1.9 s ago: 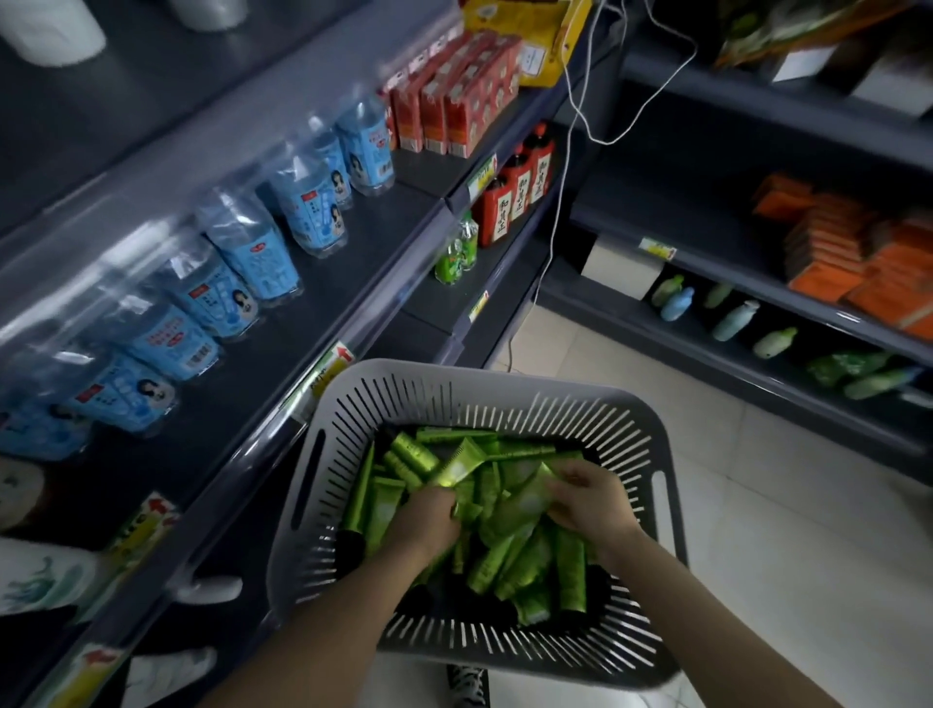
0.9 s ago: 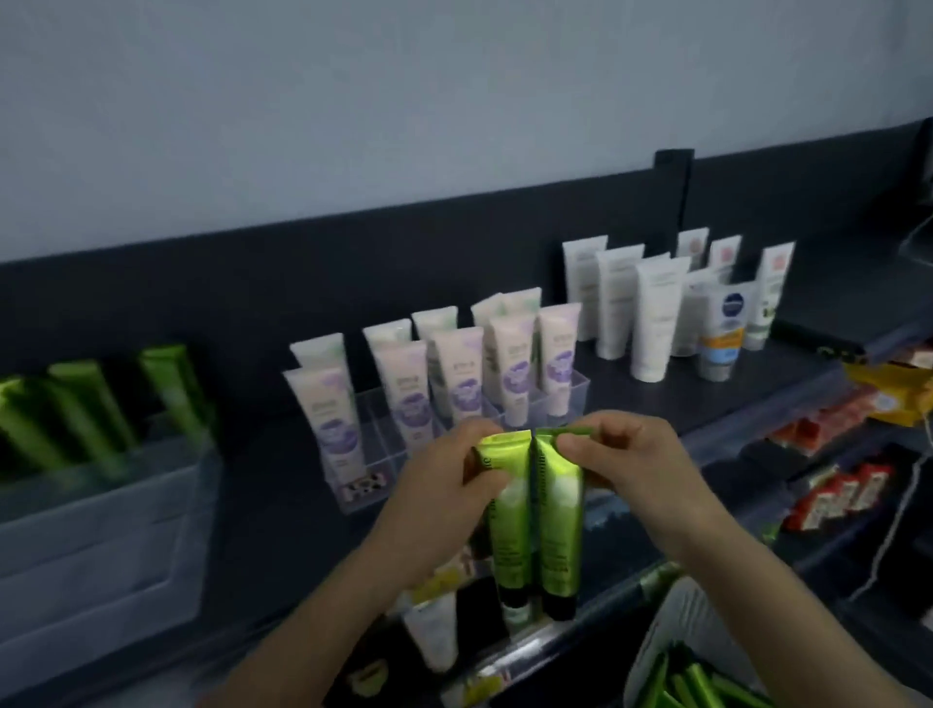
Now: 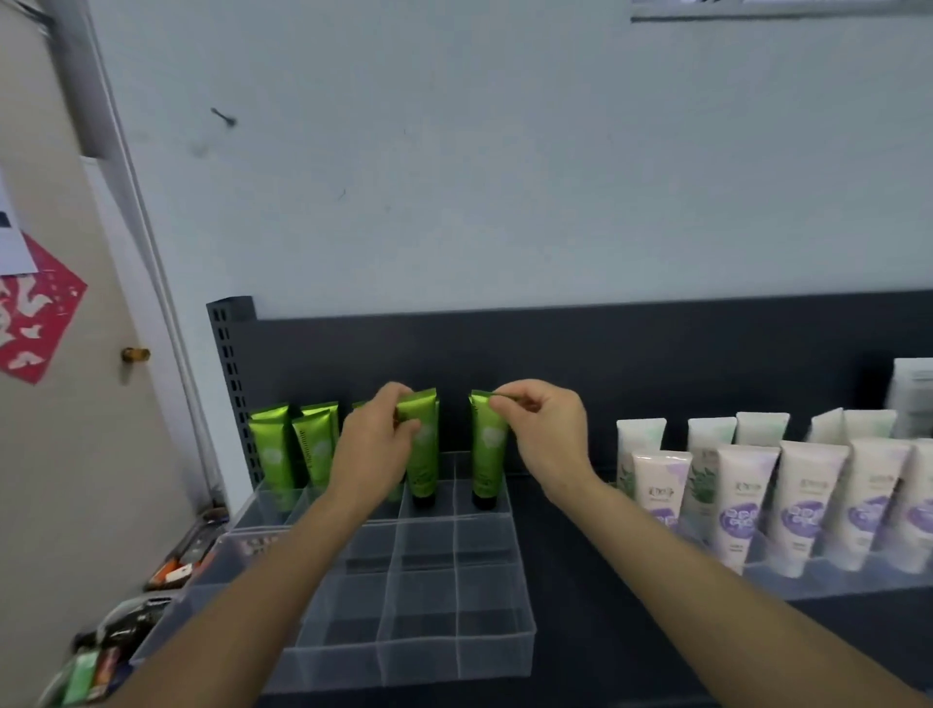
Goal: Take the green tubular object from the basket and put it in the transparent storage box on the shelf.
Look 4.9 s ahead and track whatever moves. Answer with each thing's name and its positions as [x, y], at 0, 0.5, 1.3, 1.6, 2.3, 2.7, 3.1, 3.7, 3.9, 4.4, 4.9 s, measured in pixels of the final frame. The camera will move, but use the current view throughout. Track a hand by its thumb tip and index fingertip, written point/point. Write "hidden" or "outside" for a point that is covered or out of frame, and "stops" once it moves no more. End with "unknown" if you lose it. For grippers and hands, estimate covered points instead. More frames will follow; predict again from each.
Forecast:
green tube with black cap: [421, 445] [410, 462] [475, 484] stops
green tube with black cap: hidden hidden hidden hidden outside outside outside outside outside outside [630, 531]
green tube with black cap: hidden hidden hidden hidden hidden outside outside outside outside outside [676, 530]
left hand: [416, 417]/[412, 401] [413, 447]/[399, 412] [750, 561]/[720, 506] outside outside outside outside outside outside outside [642, 505]/[641, 499]
right hand: [493, 399]/[488, 398] [485, 425]/[489, 415] [824, 561]/[836, 531] outside outside outside outside outside outside outside [678, 498]/[666, 491]

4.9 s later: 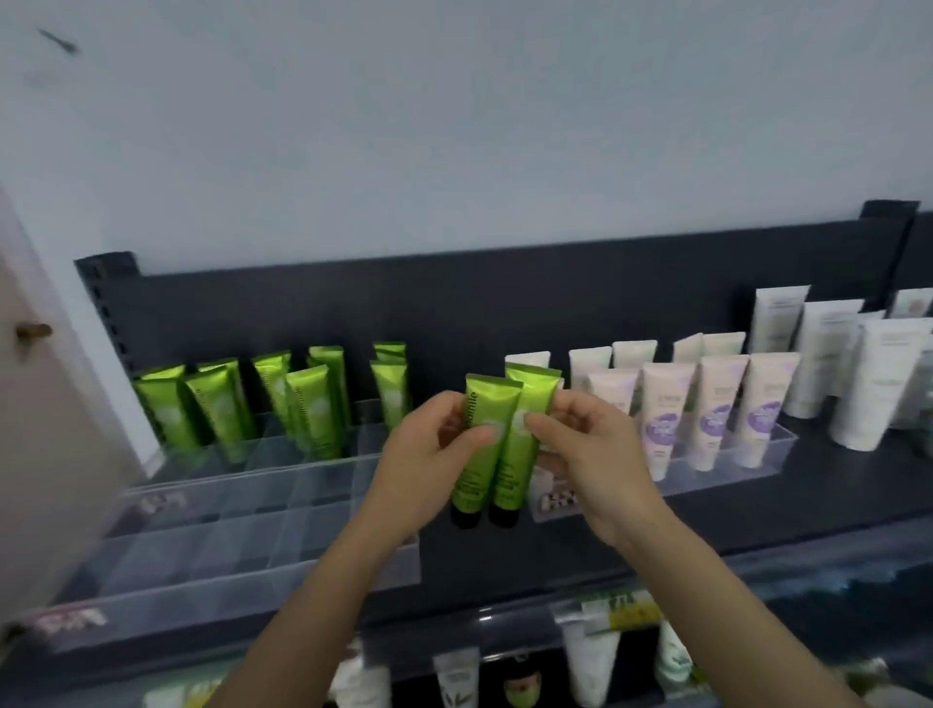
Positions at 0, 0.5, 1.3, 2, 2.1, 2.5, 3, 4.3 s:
green tube with black cap: [481, 445] [296, 392] [282, 422] stops
green tube with black cap: [520, 441] [369, 370] [373, 402] stops
left hand: [494, 423]/[494, 418] [310, 375]/[272, 399] [313, 400]/[268, 363] [790, 564]/[778, 515] [865, 622]/[851, 555] outside outside outside
right hand: [527, 414]/[517, 409] [371, 361]/[371, 350] [385, 394]/[413, 359] [880, 562]/[881, 549] outside outside outside outside

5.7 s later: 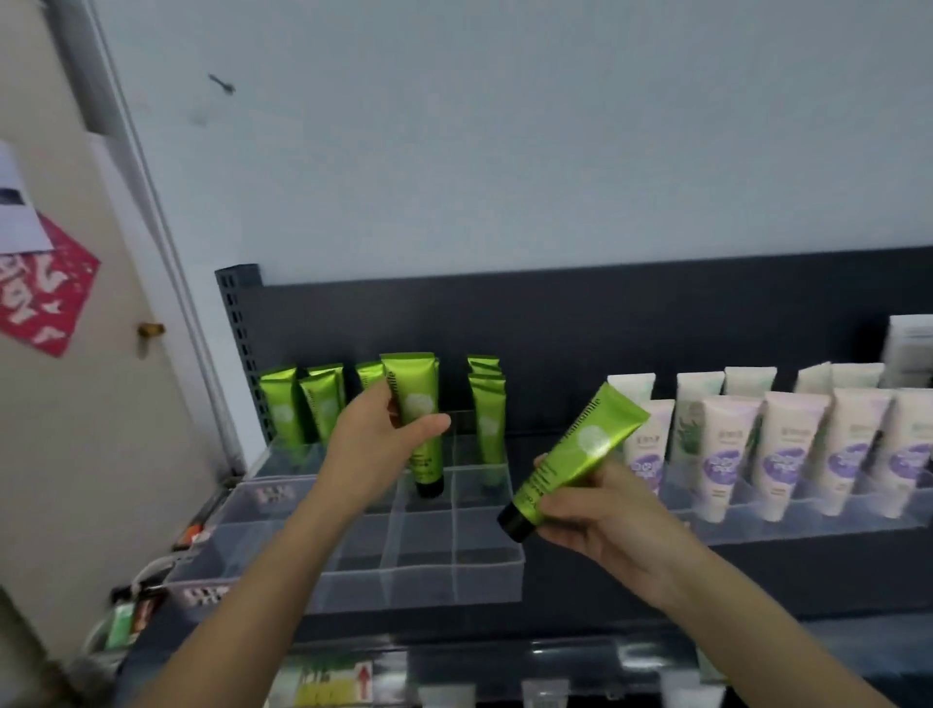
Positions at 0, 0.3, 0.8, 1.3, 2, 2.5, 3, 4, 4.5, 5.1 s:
green tube with black cap: [418, 420] [334, 396] [325, 426] [305, 428] stops
green tube with black cap: [574, 458] [489, 427] [355, 385] [353, 409] stops
left hand: [448, 415]/[425, 407] [363, 391]/[338, 388] [344, 432]/[319, 426] [311, 413]/[284, 385] [352, 405]/[334, 369] [663, 497]/[647, 436] outside outside outside outside
right hand: [536, 508]/[531, 476] [461, 440]/[452, 444] [344, 390]/[352, 382] [355, 379]/[343, 368] [377, 384]/[387, 338] [690, 483]/[697, 439] outside outside outside outside

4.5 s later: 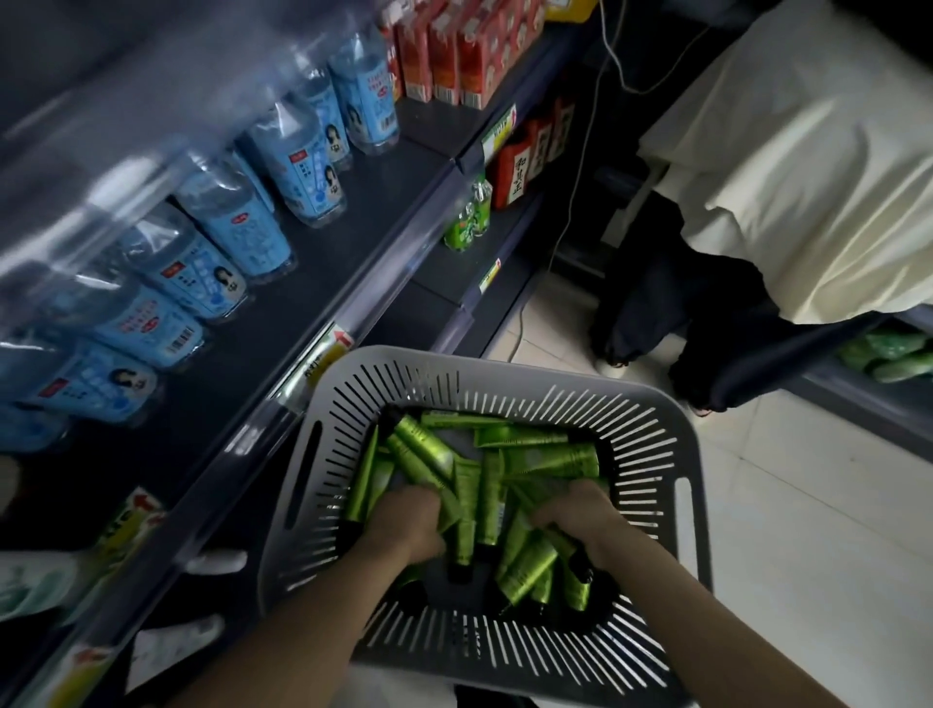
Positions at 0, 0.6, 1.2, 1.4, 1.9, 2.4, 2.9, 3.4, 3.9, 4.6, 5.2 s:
green tube with black cap: [542, 518] [482, 470] outside hidden hidden hidden hidden hidden hidden hidden hidden
left hand: [435, 541]/[431, 512] [377, 448]/[400, 440] unknown
right hand: [529, 526]/[537, 514] [450, 489]/[454, 453] unknown

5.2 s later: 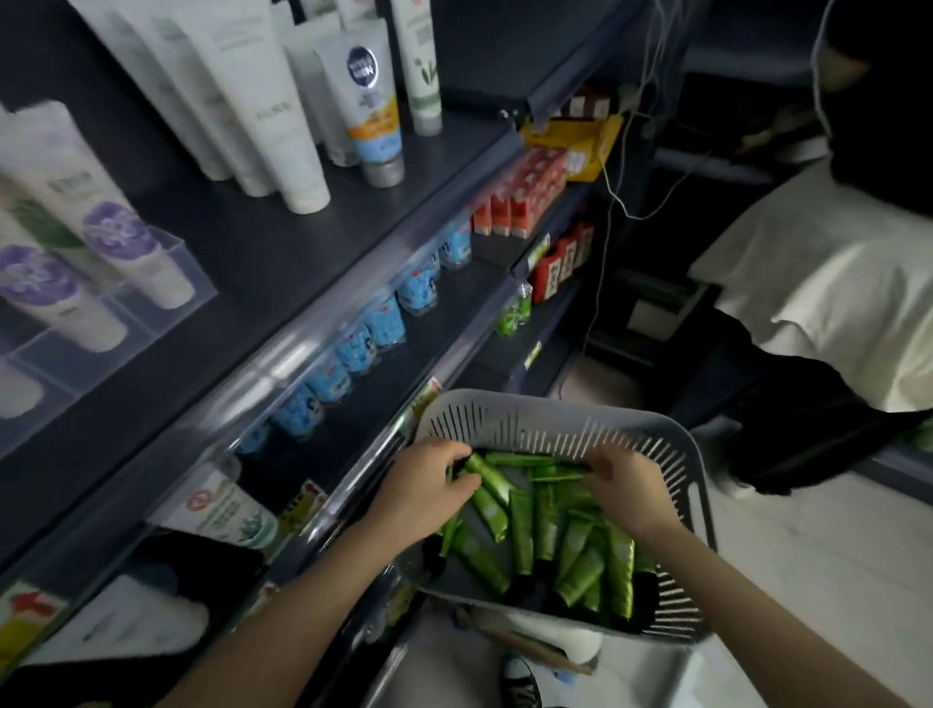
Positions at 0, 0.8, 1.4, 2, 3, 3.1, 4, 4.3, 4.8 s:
green tube with black cap: [522, 531] [522, 531] [531, 513] [429, 412] hidden hidden hidden hidden hidden
green tube with black cap: hidden hidden [601, 547] [477, 407] hidden hidden hidden hidden hidden
left hand: [480, 472]/[473, 447] [529, 538]/[519, 530] [527, 509]/[524, 516] [457, 432]/[438, 407] unknown
right hand: [591, 487]/[588, 478] [629, 542]/[625, 544] [597, 517]/[595, 510] [466, 359]/[482, 375] unknown

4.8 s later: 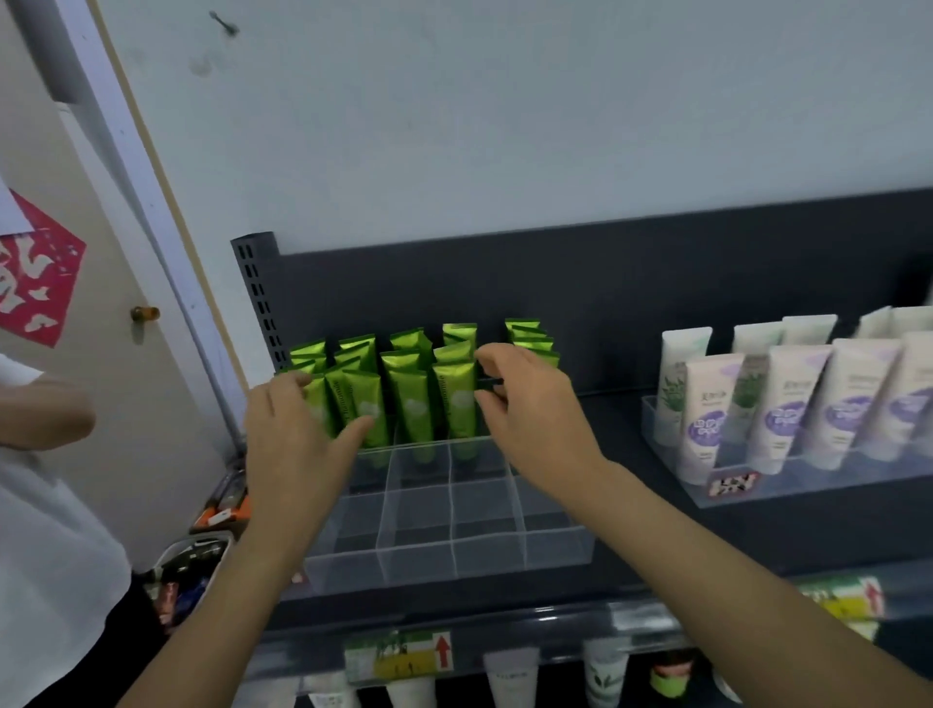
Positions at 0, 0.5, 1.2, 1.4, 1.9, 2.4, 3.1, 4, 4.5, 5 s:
green tube with black cap: hidden hidden outside outside outside outside outside [699, 432] [539, 387] [536, 433]
green tube with black cap: hidden hidden outside outside outside outside outside [795, 464] [584, 383] [552, 412]
left hand: [371, 419]/[310, 378] [824, 531]/[774, 466] outside outside outside outside outside [728, 440]/[703, 421] [563, 397]/[525, 390] [564, 451]/[530, 423]
right hand: [479, 389]/[474, 349] [895, 520]/[903, 473] outside outside unknown

